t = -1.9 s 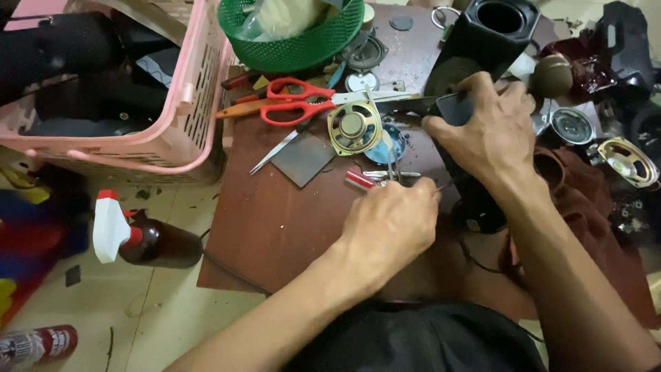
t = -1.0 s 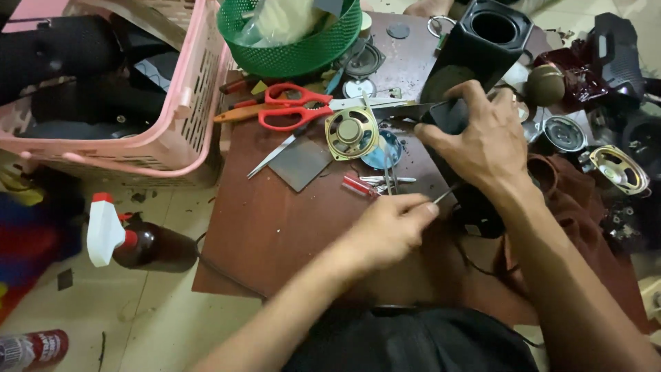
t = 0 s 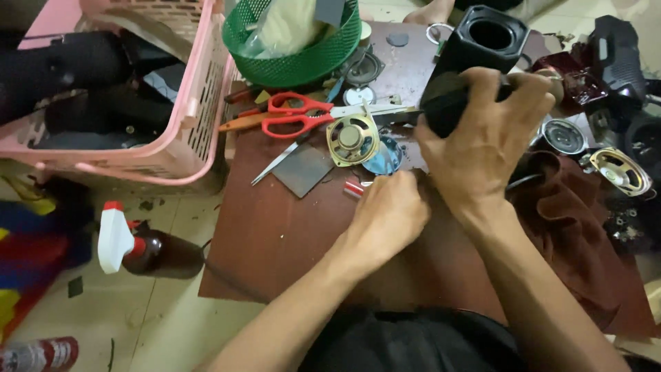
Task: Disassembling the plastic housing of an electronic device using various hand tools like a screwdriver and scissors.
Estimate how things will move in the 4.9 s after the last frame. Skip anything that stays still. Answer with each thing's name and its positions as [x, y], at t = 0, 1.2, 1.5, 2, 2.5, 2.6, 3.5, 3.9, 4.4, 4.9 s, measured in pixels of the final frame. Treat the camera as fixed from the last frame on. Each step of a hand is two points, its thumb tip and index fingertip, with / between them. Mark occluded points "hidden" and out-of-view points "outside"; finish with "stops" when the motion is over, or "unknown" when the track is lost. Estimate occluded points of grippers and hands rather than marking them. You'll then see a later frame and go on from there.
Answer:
black plastic device housing: [460, 122] [491, 142] [483, 146] [498, 133] [498, 141] [497, 140] [493, 148] [462, 173] [465, 248] [422, 295]
flathead screwdriver with tan handle: hidden [454, 211] [451, 188] [433, 181] [428, 205] [427, 204] [428, 206] [426, 131] [448, 134] [407, 210]
left hand: [412, 205]/[405, 209] [459, 190]/[483, 214] [450, 196]/[455, 212] [428, 196]/[419, 200] [432, 185]/[431, 208] [430, 189]/[431, 213] [422, 215]/[410, 235] [474, 161]/[453, 144] [487, 168]/[451, 155] [434, 225]/[436, 220]
right hand: [434, 107]/[470, 77] [548, 82]/[503, 70] [496, 92]/[528, 51] [481, 103]/[555, 87] [481, 121]/[566, 103] [480, 123]/[565, 99] [489, 139]/[555, 96] [451, 182]/[503, 109] [472, 199]/[459, 140] [432, 247]/[435, 229]

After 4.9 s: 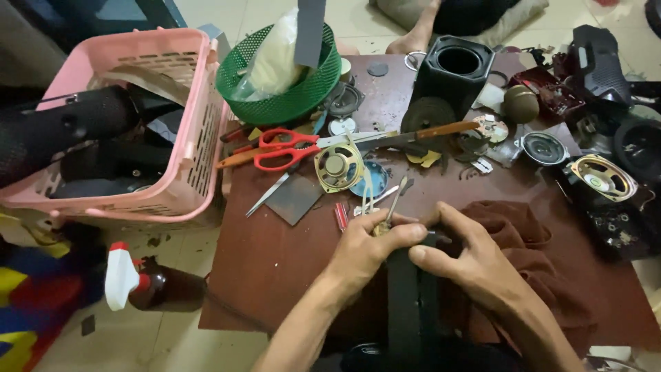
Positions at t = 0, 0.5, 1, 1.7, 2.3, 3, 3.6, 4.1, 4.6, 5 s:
black plastic device housing: [411, 300] [403, 300] [404, 306] [406, 308] [399, 315] [393, 319] [396, 318] [387, 309] [396, 317] [405, 317]
flathead screwdriver with tan handle: [387, 220] [391, 191] [398, 205] stops
left hand: [414, 233]/[420, 228] [390, 178]/[390, 194] [431, 240]/[426, 219] [415, 262]/[415, 246] [389, 247]/[391, 235] [379, 261]/[379, 256] [387, 239]/[393, 239] [363, 234]/[378, 239] [391, 248]/[395, 255] [403, 253]/[401, 257]
right hand: [418, 254]/[422, 237] [409, 217]/[407, 217] [433, 215]/[422, 224] [409, 233]/[410, 249] [401, 249]/[391, 229] [397, 257]/[383, 248] [404, 245]/[395, 231] [388, 253]/[385, 234] [404, 268]/[402, 246] [414, 270]/[410, 256]

